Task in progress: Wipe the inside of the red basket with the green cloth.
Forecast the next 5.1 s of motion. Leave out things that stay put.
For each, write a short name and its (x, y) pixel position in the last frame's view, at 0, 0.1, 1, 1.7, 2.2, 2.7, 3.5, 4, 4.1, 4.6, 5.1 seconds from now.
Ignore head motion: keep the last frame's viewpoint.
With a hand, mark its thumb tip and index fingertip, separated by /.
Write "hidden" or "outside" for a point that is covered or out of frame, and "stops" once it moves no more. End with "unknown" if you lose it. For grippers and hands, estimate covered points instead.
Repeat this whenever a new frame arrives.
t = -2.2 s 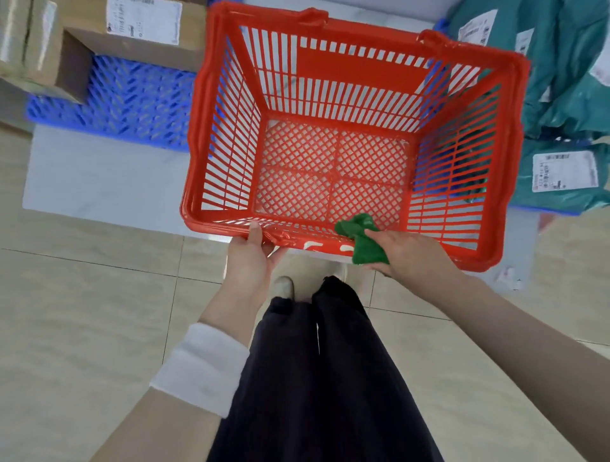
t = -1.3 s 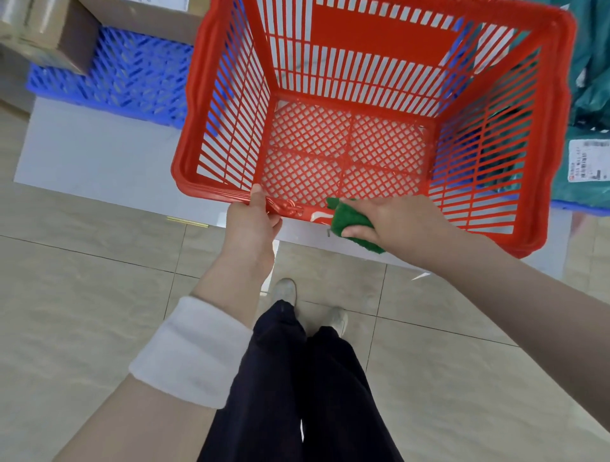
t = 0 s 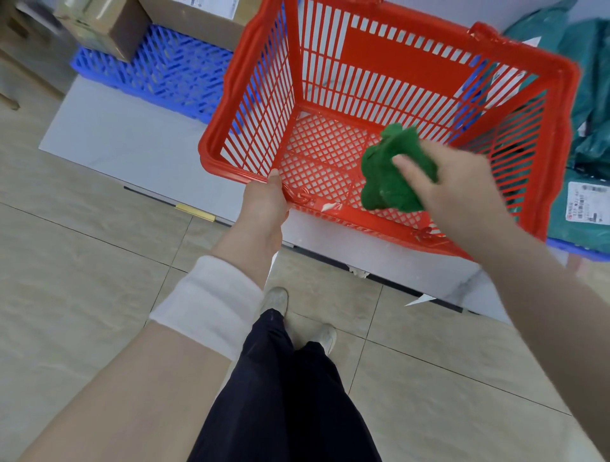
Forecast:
green cloth: (394, 171) (356, 178) (317, 207) (320, 210) (359, 227) (383, 228) (413, 232) (393, 240) (401, 233) (340, 219) (370, 236)
left hand: (274, 171)/(283, 170) (273, 170)/(283, 170) (274, 170)/(277, 167) (273, 170)/(276, 169) (272, 171)/(276, 172) (268, 171)/(280, 177) (267, 168)/(280, 179) (269, 170)/(281, 178) (270, 172)/(286, 183) (276, 169)/(281, 166) (279, 162)/(280, 159)
right hand: (395, 152)/(396, 153) (339, 197)/(346, 173) (304, 217)/(314, 183) (310, 207)/(309, 176) (346, 217)/(342, 189) (396, 235)/(394, 206) (409, 237)/(409, 205) (391, 219)/(407, 226) (409, 201)/(407, 216) (303, 188)/(294, 187) (353, 218)/(337, 212)

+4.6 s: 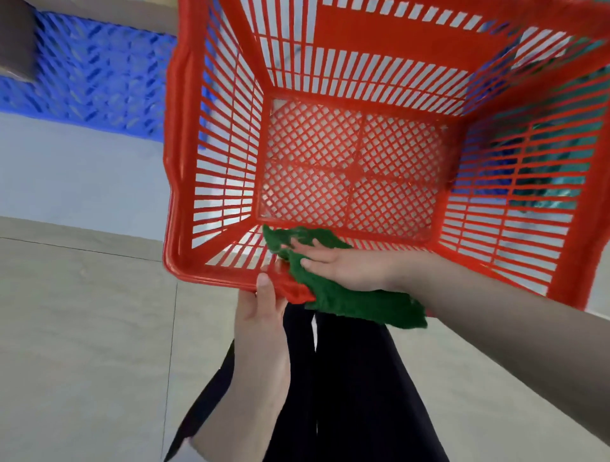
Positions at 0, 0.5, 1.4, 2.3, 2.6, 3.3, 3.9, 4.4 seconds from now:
red plastic shopping basket: (376, 152) (369, 164) (377, 160) (377, 160) (377, 160) (377, 160) (361, 163) (367, 158)
green cloth: (348, 286) (382, 280) (530, 226) hidden outside (457, 170) (421, 167) (423, 155)
left hand: (264, 266)/(268, 244) (265, 267)/(265, 243) (566, 189)/(562, 114) unknown
right hand: (299, 261)/(287, 243) (360, 263)/(340, 247) (522, 214)/(548, 101) unknown

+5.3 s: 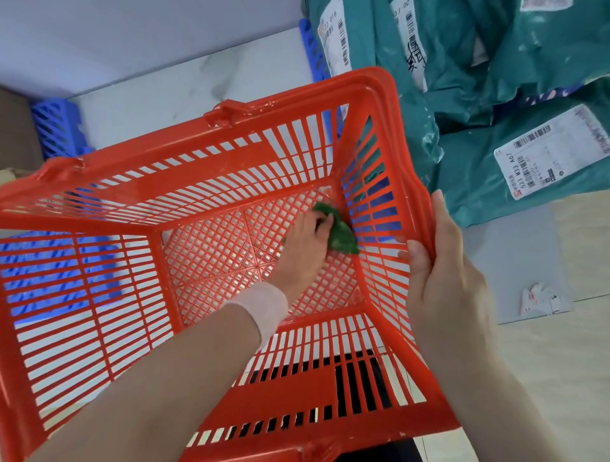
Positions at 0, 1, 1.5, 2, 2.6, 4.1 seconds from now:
red plastic shopping basket: (229, 271) (228, 268) (226, 267) (250, 275) (95, 315) (131, 291)
green cloth: (335, 231) (321, 305) (293, 322) (196, 308) (163, 254) (191, 247)
left hand: (324, 237)/(325, 210) (306, 304)/(334, 294) (276, 333)/(280, 335) (187, 312)/(192, 309) outside outside
right hand: (407, 238)/(428, 189) (411, 235)/(439, 187) (414, 237)/(444, 183) (308, 264)/(349, 205) (165, 270)/(153, 230) (200, 265)/(168, 250)

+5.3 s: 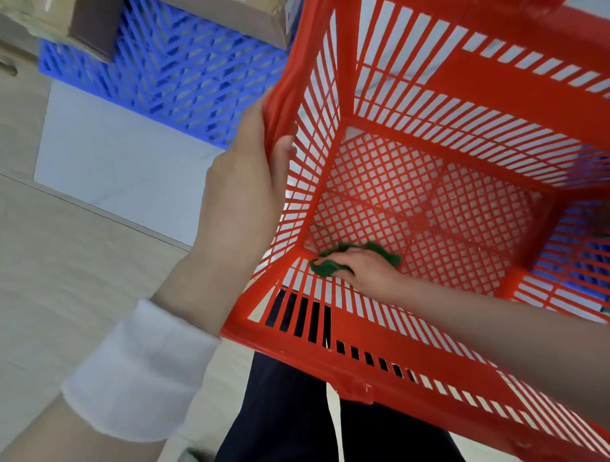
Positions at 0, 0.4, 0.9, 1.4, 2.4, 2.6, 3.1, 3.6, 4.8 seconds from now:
red plastic shopping basket: (434, 214) (456, 223) (457, 228) (449, 232) (449, 234) (457, 232) (468, 235) (475, 231) (453, 225)
green cloth: (351, 258) (387, 304) (423, 344) (372, 335) (439, 358) (414, 338) (431, 342) (454, 351) outside
left hand: (285, 131)/(269, 94) (287, 126)/(271, 95) (287, 125)/(272, 95) (282, 129)/(271, 95) (288, 127)/(276, 98) (286, 127)/(273, 97) (281, 128)/(270, 100) (283, 131)/(274, 100) (279, 132)/(268, 109)
right hand: (330, 267)/(318, 262) (363, 334)/(342, 324) (405, 379)/(372, 356) (351, 358)/(322, 338) (409, 373)/(378, 354) (391, 365)/(363, 349) (411, 369)/(379, 355) (395, 363)/(370, 326) outside

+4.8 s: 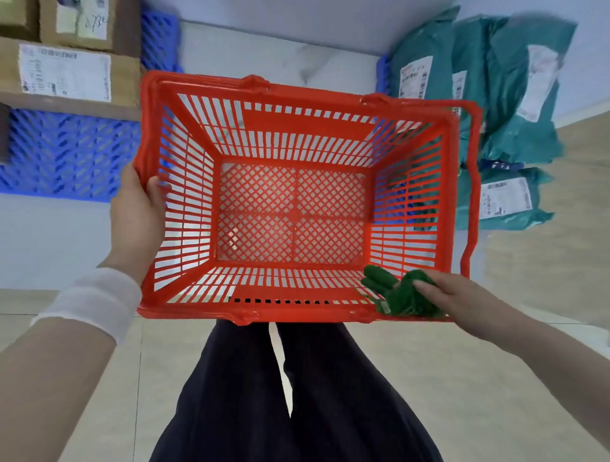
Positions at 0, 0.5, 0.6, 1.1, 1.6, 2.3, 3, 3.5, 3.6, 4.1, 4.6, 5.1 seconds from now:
red plastic shopping basket: (300, 205) (300, 214) (300, 214) (300, 214) (300, 214) (308, 206) (303, 212) (304, 215) (298, 222) (202, 284) outside outside
green cloth: (402, 292) (423, 271) (414, 265) (367, 324) (472, 309) (400, 292) (449, 257) (421, 250) (421, 253) (353, 280) outside outside
left hand: (151, 176)/(143, 165) (292, 219)/(288, 204) (338, 242)/(354, 250) (353, 301)/(374, 283) (431, 316)/(437, 309) (369, 308)/(384, 315) (146, 201)/(119, 202) (135, 191)/(153, 216) (123, 200)/(147, 225) outside outside unknown
right hand: (409, 280)/(399, 287) (488, 252)/(436, 231) (499, 258)/(442, 230) (324, 395)/(349, 316) (459, 323)/(481, 276) (406, 307)/(407, 285) (454, 233)/(450, 247) (429, 225)/(429, 242) (428, 229)/(430, 245) (350, 254)/(358, 267) outside outside

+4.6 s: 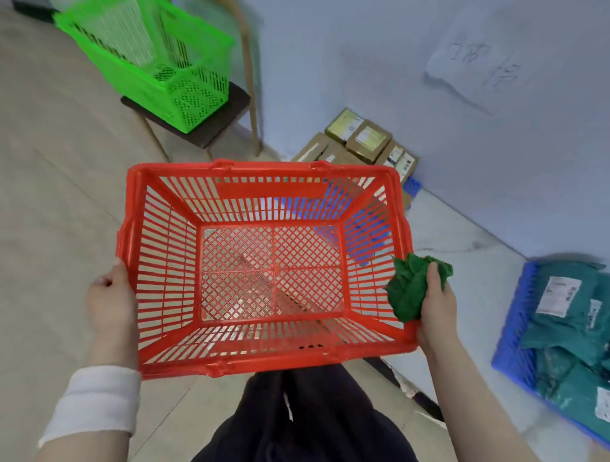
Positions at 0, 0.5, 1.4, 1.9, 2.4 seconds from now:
red plastic shopping basket: (270, 267) (183, 207) (65, 42) outside outside
green cloth: (414, 285) (312, 177) (152, 6) outside outside
left hand: (114, 257)/(128, 274) outside/(11, 233) outside outside outside
right hand: (427, 264)/(414, 265) (307, 147)/(310, 160) outside outside outside

